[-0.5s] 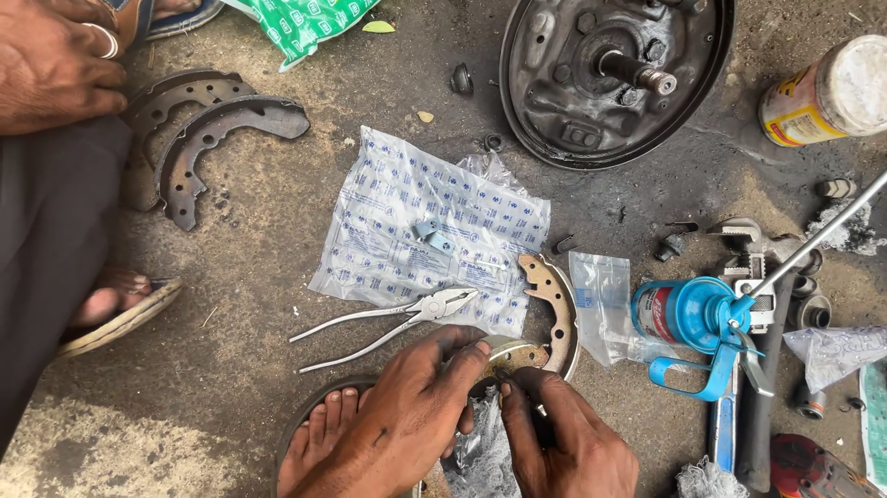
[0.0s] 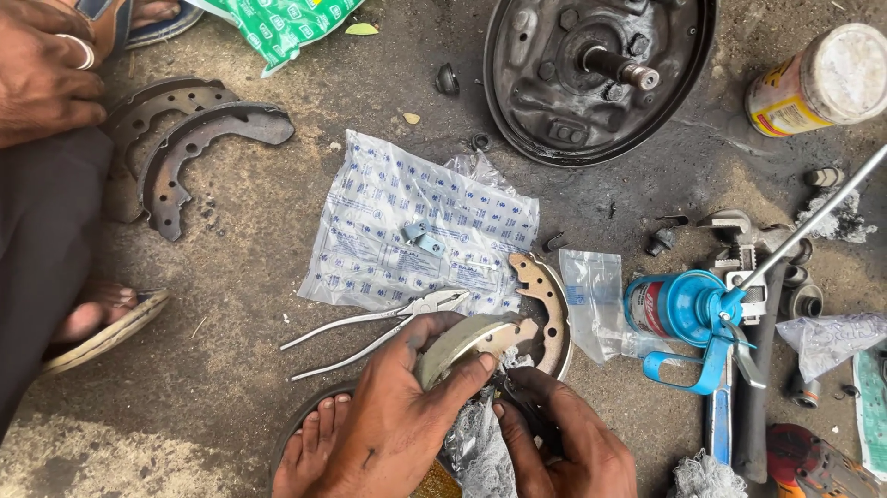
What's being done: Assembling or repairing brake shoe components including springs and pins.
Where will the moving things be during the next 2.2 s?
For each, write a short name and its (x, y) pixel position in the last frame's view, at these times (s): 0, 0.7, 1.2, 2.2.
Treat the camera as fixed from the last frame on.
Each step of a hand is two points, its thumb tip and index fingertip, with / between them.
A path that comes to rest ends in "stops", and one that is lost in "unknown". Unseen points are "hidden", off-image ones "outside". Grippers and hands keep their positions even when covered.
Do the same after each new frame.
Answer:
brake shoe with olive-green lining: (468, 342) (476, 362) (476, 374) (463, 374)
left hand: (488, 362)/(473, 334) (498, 379)/(468, 358) (494, 383)/(475, 365) (468, 383)/(462, 393)

